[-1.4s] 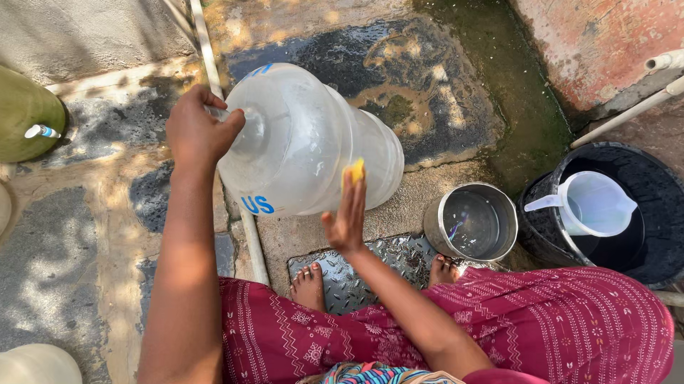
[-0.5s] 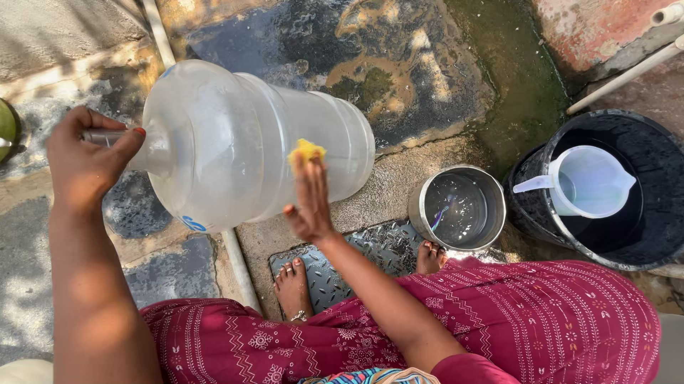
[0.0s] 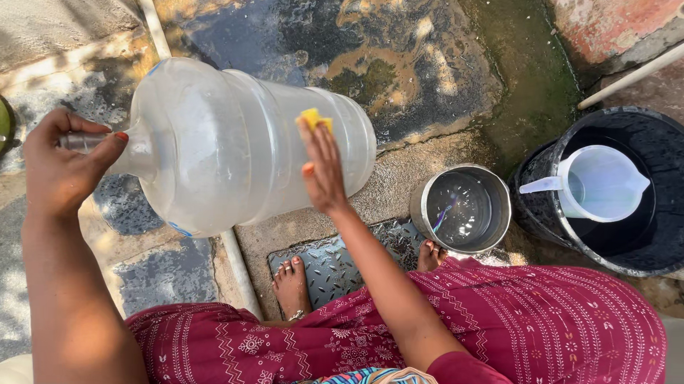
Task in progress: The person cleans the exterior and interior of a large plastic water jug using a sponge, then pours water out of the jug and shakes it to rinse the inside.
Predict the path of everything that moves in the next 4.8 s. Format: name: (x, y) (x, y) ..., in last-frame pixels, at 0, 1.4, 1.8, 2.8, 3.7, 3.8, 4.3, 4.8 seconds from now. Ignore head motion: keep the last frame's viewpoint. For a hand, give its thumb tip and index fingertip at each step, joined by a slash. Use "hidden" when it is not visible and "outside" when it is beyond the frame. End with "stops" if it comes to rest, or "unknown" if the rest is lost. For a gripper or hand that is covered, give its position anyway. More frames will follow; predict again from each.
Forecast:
large clear plastic water jug with blue lettering: (246, 146) (254, 163) (256, 160) (251, 150) (259, 142) (261, 153) (251, 168) (225, 191)
yellow sponge: (314, 122) hidden (314, 123) (381, 135) (263, 146) (266, 102) (233, 205) (189, 229)
left hand: (120, 143)/(99, 144) (116, 140)/(103, 151) (118, 139)/(104, 149) (123, 127)/(102, 135) (152, 134)/(111, 118) (157, 144)/(118, 128) (159, 152)/(123, 138) (135, 141)/(113, 145)
right hand: (309, 172)/(308, 130) (397, 139)/(386, 137) (301, 150)/(302, 120) (377, 145)/(382, 124) (269, 195)/(281, 130) (260, 135)/(263, 80) (210, 284)/(208, 212) (199, 312)/(178, 243)

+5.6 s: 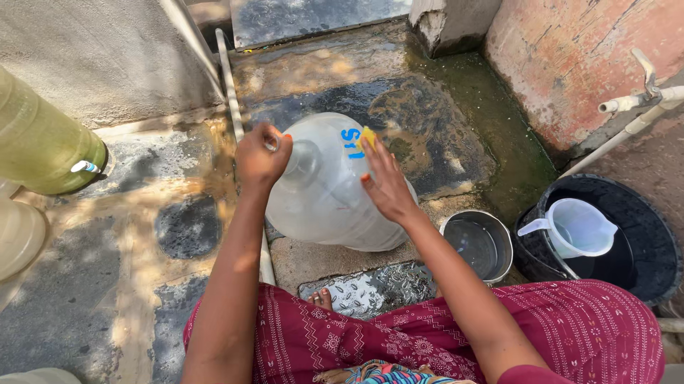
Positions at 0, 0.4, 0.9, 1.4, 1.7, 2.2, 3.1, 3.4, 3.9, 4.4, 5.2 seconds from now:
large clear plastic water jug with blue lettering: (333, 182) (337, 174) (337, 166) (336, 163) (339, 166) (344, 169) (346, 166) (347, 166) (344, 170) (344, 167) (349, 159)
yellow sponge: (367, 140) (378, 163) (415, 169) (411, 169) (407, 163) (399, 152) (362, 174) (376, 134) (374, 133) (352, 108) (401, 172)
left hand: (288, 138)/(279, 140) (275, 140)/(264, 143) (266, 132)/(259, 133) (261, 130)/(254, 131) (261, 127)/(256, 129) (267, 127)/(250, 134) (286, 132)/(269, 132) (287, 130)/(271, 129) (290, 132)/(276, 130) (319, 132)/(310, 128) (315, 140)/(298, 136)
right hand: (367, 179)/(369, 145) (367, 207)/(375, 168) (411, 174)/(410, 165) (405, 179)/(410, 168) (434, 200)/(399, 203) (400, 168)/(394, 153) (344, 211)/(358, 172) (391, 139)/(377, 125) (399, 134)/(371, 123) (336, 130)/(335, 111) (383, 201)/(401, 162)

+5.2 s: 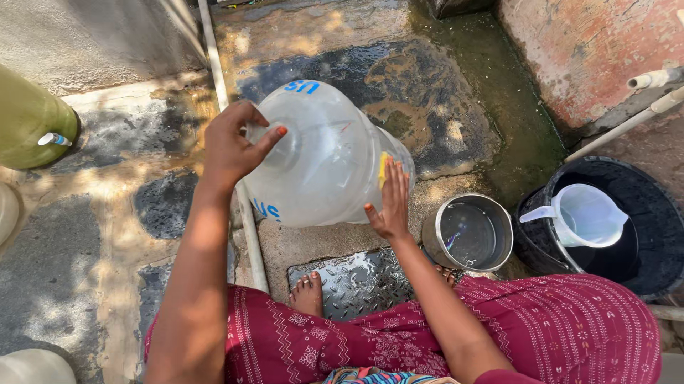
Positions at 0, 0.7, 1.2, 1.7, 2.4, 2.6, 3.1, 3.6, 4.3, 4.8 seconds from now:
large clear plastic water jug with blue lettering: (323, 156) (321, 152) (315, 147) (311, 153) (316, 153) (317, 155) (308, 158) (304, 167) (314, 163) (323, 150)
yellow sponge: (385, 167) (382, 138) (410, 156) (410, 168) (401, 142) (377, 138) (396, 164) (323, 106) (323, 118) (373, 126)
left hand: (281, 134)/(260, 129) (243, 134)/(229, 135) (235, 126)/(222, 126) (219, 115)/(209, 121) (221, 122)/(213, 125) (227, 123)/(215, 123) (231, 124)/(218, 123) (242, 132)/(232, 133) (287, 124)/(273, 116) (275, 122)/(260, 112)
right hand: (363, 203)/(386, 154) (382, 156)/(382, 134) (418, 164)/(412, 155) (428, 161)/(409, 163) (388, 146)/(399, 136) (362, 167)/(374, 135) (386, 175)/(399, 149) (347, 89)/(317, 89) (288, 157)/(299, 120) (373, 144)/(380, 119)

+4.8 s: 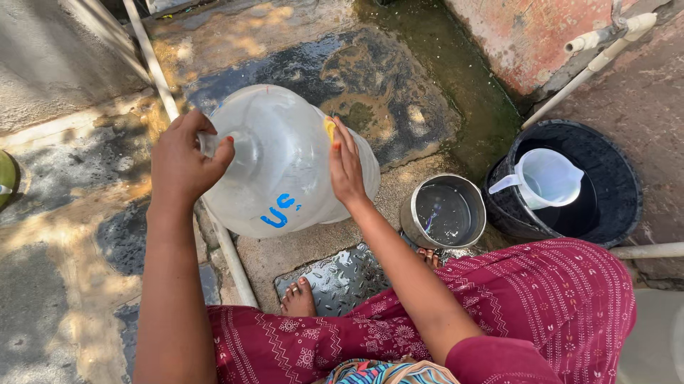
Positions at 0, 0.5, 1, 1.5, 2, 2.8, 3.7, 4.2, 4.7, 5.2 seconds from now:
large clear plastic water jug with blue lettering: (284, 162) (284, 155) (283, 148) (283, 152) (288, 160) (275, 170) (272, 168) (274, 163) (275, 162) (274, 158)
yellow sponge: (330, 129) (331, 142) (327, 146) (361, 150) (387, 152) hidden (347, 188) (359, 176) (358, 172) (356, 141)
left hand: (228, 142)/(211, 134) (210, 143)/(191, 137) (200, 137)/(187, 137) (195, 142)/(184, 141) (207, 147)/(172, 136) (149, 143)/(131, 155) (303, 138)/(295, 127) (304, 131)/(296, 124) (305, 126)/(298, 121) (303, 124)/(295, 120)
right hand: (333, 148)/(337, 121) (334, 172)/(338, 139) (330, 184)/(329, 151) (388, 177)/(378, 178) (392, 148)/(388, 148) (379, 170)/(373, 174) (331, 216)/(342, 185) (371, 176)/(354, 181) (376, 169)/(354, 171) (378, 149)/(354, 147)

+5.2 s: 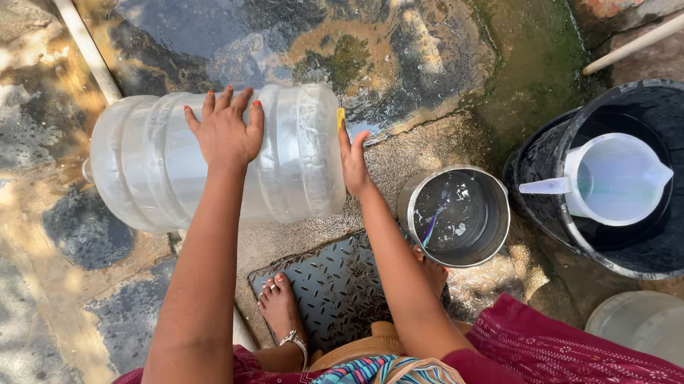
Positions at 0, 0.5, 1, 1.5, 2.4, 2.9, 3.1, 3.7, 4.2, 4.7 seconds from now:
large clear plastic water jug with blue lettering: (218, 157) (215, 158) (221, 160) (224, 166) (220, 191) (250, 236) (264, 232) (265, 221) (270, 212) (275, 203)
yellow sponge: (341, 118) (334, 103) (326, 113) (329, 219) (303, 141) (322, 170) (346, 151) (350, 165) (280, 225) (397, 149)
left hand: (256, 106)/(248, 91) (256, 100)/(249, 89) (259, 100)/(250, 90) (262, 102)/(256, 93) (269, 174)/(258, 144) (196, 214)/(155, 197) (199, 225)/(181, 200) (168, 200)/(184, 190) (177, 198)/(180, 181) (184, 219)/(159, 213)
right hand: (368, 138)/(341, 122) (376, 117)/(337, 102) (379, 119)/(324, 108) (305, 256)/(310, 216) (285, 166)/(290, 134) (298, 205)/(307, 163) (313, 175)/(336, 138) (320, 198)/(356, 148) (269, 274)/(277, 224) (362, 153)/(399, 144)

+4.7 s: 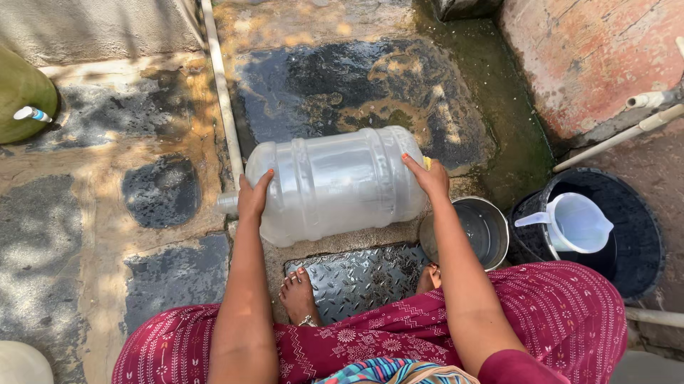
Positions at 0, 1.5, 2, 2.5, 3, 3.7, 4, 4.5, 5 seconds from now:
yellow sponge: (427, 163) (415, 165) (425, 161) (324, 156) (285, 145) (346, 175) (367, 177) (426, 152) (292, 177)
left hand: (273, 173)/(242, 174) (268, 162)/(248, 164) (259, 169)/(240, 173) (265, 164)/(244, 165) (265, 162)/(246, 163) (266, 156)/(247, 159) (264, 154)/(246, 158) (246, 169)/(245, 177) (259, 154)/(244, 159)
right hand: (405, 159)/(427, 164) (394, 178)/(418, 152) (411, 152)/(432, 156) (306, 182)/(325, 143) (269, 166)/(272, 143) (316, 215)/(339, 174) (347, 202)/(367, 170) (396, 152)/(419, 159) (281, 197)/(289, 169)

